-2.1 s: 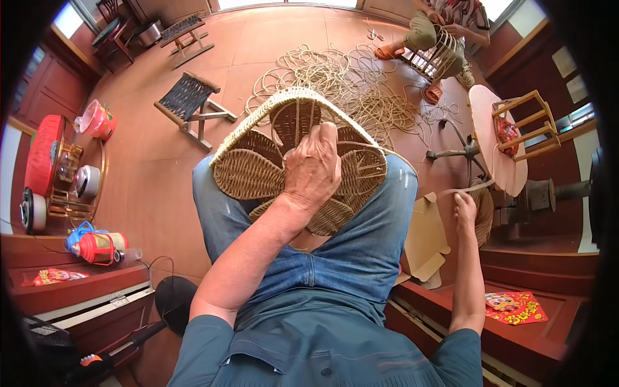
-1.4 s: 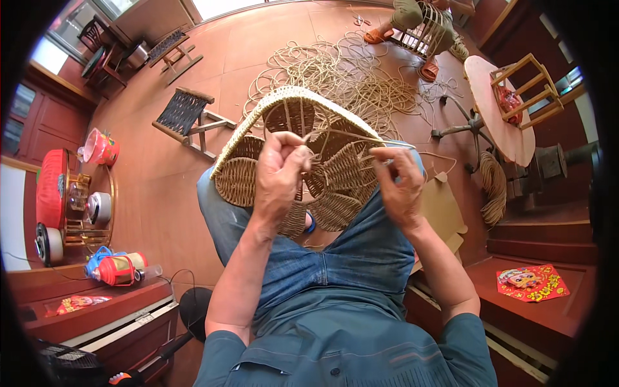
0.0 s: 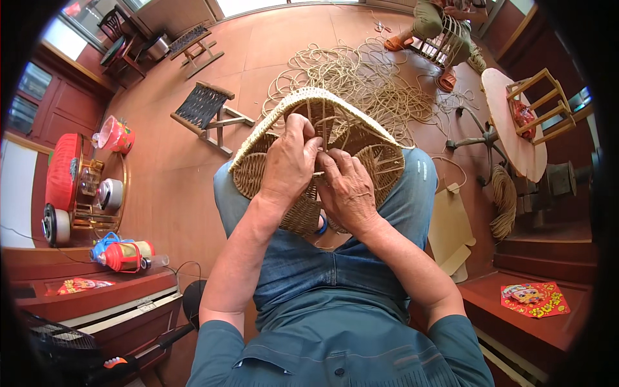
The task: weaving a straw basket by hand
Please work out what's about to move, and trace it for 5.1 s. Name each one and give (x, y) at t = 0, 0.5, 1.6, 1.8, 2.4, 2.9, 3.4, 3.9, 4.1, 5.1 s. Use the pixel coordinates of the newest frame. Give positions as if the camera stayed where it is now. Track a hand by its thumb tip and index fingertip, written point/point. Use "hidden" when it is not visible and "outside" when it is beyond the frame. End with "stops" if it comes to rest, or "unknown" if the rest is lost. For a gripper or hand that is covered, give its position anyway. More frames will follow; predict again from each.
long straw weaving strand: (324, 152) (252, 175) (289, 163) (284, 168) (257, 185) (255, 188) (267, 180) (202, 207) (219, 200) (307, 142)
left hand: (318, 136)/(308, 131) (201, 186)/(194, 177) (279, 177)/(271, 172) (271, 183)/(264, 181) (228, 204)/(220, 191) (219, 206)/(212, 196) (237, 189)/(234, 189) (135, 248)/(137, 255) (167, 241)/(167, 241) (369, 203)/(362, 196)
right hand: (323, 180)/(320, 152) (308, 169)/(306, 158) (303, 163)/(307, 159) (303, 163)/(307, 157) (302, 162)/(306, 153) (304, 160)/(306, 152) (301, 161)/(306, 152) (299, 153)/(292, 133) (294, 147)/(285, 120) (399, 140)/(396, 123)

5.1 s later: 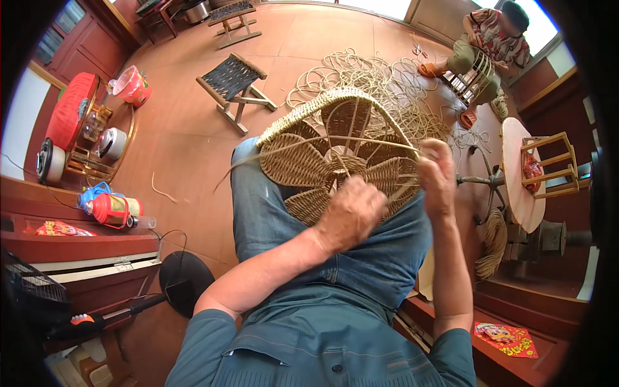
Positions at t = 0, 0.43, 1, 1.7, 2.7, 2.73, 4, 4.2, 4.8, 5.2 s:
long straw weaving strand: (339, 138) (376, 230) (267, 203) (203, 160) (262, 137) (261, 138) (324, 128) (330, 129) (340, 101) (343, 105)
left hand: (383, 211)/(378, 203) (296, 226)/(284, 223) (197, 192)/(192, 193) (106, 187)/(107, 185) (242, 190)/(241, 189) (242, 190)/(242, 189) (328, 161)/(337, 150) (333, 162)/(344, 151) (347, 154)/(349, 148) (343, 160)/(348, 149)
right hand: (423, 159)/(423, 144) (514, 224)/(512, 227) (459, 190)/(462, 188) (323, 151)/(328, 145) (324, 147)/(326, 109) (324, 146)/(325, 108) (368, 157)/(372, 148) (378, 153)/(380, 147) (373, 149)/(383, 121) (359, 147)/(373, 113)

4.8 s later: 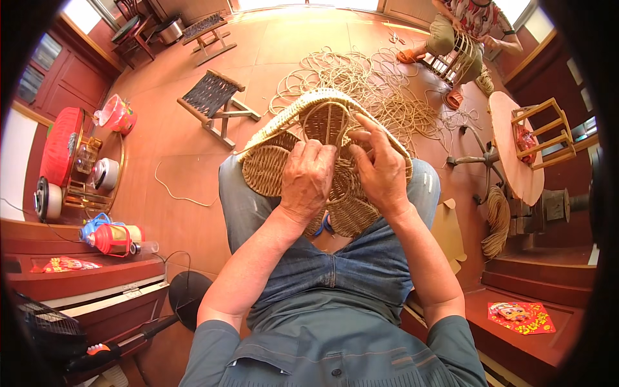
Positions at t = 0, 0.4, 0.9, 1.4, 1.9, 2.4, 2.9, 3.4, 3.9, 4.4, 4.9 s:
long straw weaving strand: (314, 104) (318, 108) (368, 141) (450, 190) (430, 176) (427, 164) (347, 140) (247, 184) (276, 220) (360, 195) (368, 179)
left hand: (330, 156)/(331, 150) (327, 163)/(330, 152) (351, 168)/(356, 154) (352, 164)/(357, 155) (359, 149)/(358, 143) (357, 142)/(353, 134) (303, 147)/(301, 142) (104, 223)/(111, 235) (149, 253)/(147, 254) (333, 225)/(336, 215) (347, 143)/(351, 132)
right hand: (355, 147)/(361, 118) (341, 147)/(350, 111) (410, 157)/(413, 141) (545, 235)/(543, 237) (520, 215)/(521, 214) (450, 168)/(454, 154) (348, 169)/(351, 155) (354, 159)/(361, 157) (354, 156)/(360, 155) (354, 155)/(364, 155) (352, 160)/(355, 154)

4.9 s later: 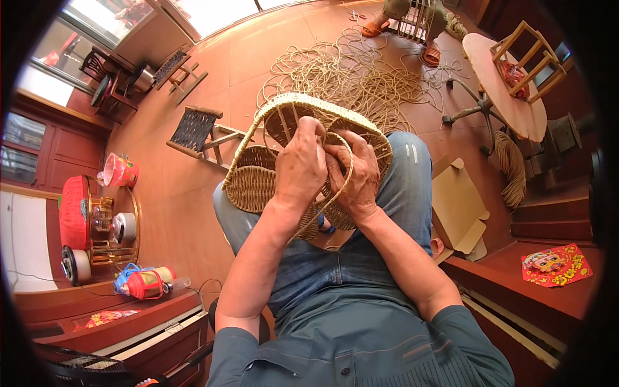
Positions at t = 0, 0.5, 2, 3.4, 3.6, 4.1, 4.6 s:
long straw weaving strand: (348, 169) (321, 164) (345, 182) (211, 212) (207, 226) (220, 219) (218, 211)
left hand: (316, 141)/(316, 129) (289, 158)/(288, 156) (303, 140)/(285, 128) (112, 273)/(120, 272) (116, 306)/(123, 305) (179, 297)/(182, 299) (215, 239)/(218, 237)
right hand: (328, 155)/(329, 148) (331, 158)/(333, 149) (311, 174)/(308, 152) (284, 168)/(278, 144) (283, 166)/(269, 138) (279, 156)/(256, 134) (274, 154)/(263, 134)

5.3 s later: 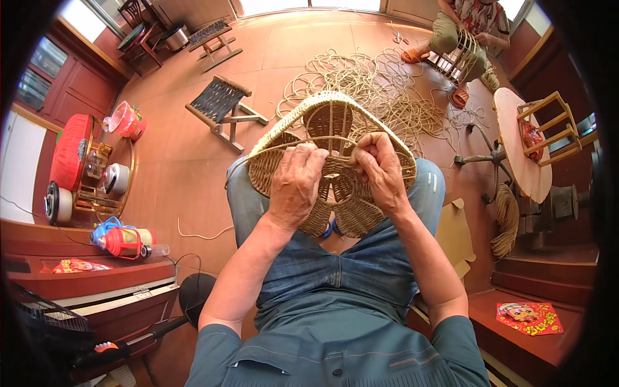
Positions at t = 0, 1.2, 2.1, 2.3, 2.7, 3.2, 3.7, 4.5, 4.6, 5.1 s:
long straw weaving strand: (314, 138) (308, 110) (452, 175) (452, 173) (452, 178) (451, 204) (435, 172) (356, 136) (348, 135) (350, 124)
left hand: (318, 162)/(324, 152) (333, 160)/(338, 149) (362, 152)/(362, 152) (360, 151)/(361, 149) (361, 151)/(364, 147) (361, 148)/(363, 144) (365, 149)/(367, 138) (317, 145)/(318, 133) (316, 143)/(319, 134) (341, 125)/(341, 120)
right hand: (360, 149)/(361, 145) (358, 148)/(369, 111) (532, 208)/(532, 212) (534, 204)/(533, 207) (530, 223)/(528, 221) (533, 241)/(530, 247) (493, 213)/(495, 210) (357, 175)/(351, 154) (345, 178)/(341, 153) (331, 185)/(336, 144)

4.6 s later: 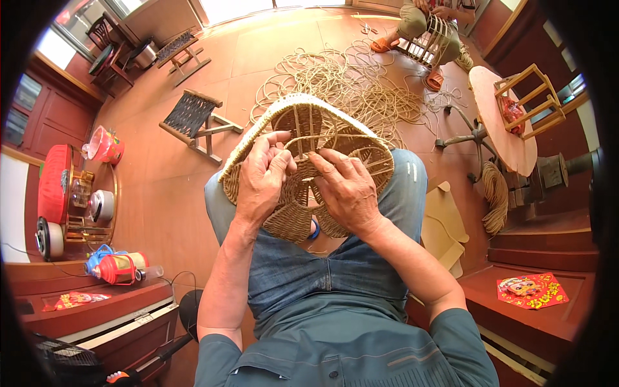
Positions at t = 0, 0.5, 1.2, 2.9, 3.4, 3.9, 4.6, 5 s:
long straw weaving strand: (319, 136) (320, 124) (301, 141) (212, 204) (248, 162) (312, 128) (279, 78) (303, 106)
left hand: (287, 149)/(290, 139) (311, 128)/(309, 122) (282, 152)/(285, 127) (197, 254)/(199, 251) (268, 189)/(268, 179) (302, 161)/(304, 154) (305, 163)/(308, 150) (309, 163)/(312, 147)
right hand: (322, 180)/(314, 155) (309, 189)/(309, 147) (310, 178)/(308, 151) (276, 146)/(261, 114) (308, 155)/(304, 143) (356, 127)/(355, 121) (321, 148)/(327, 101) (342, 144)/(347, 110)

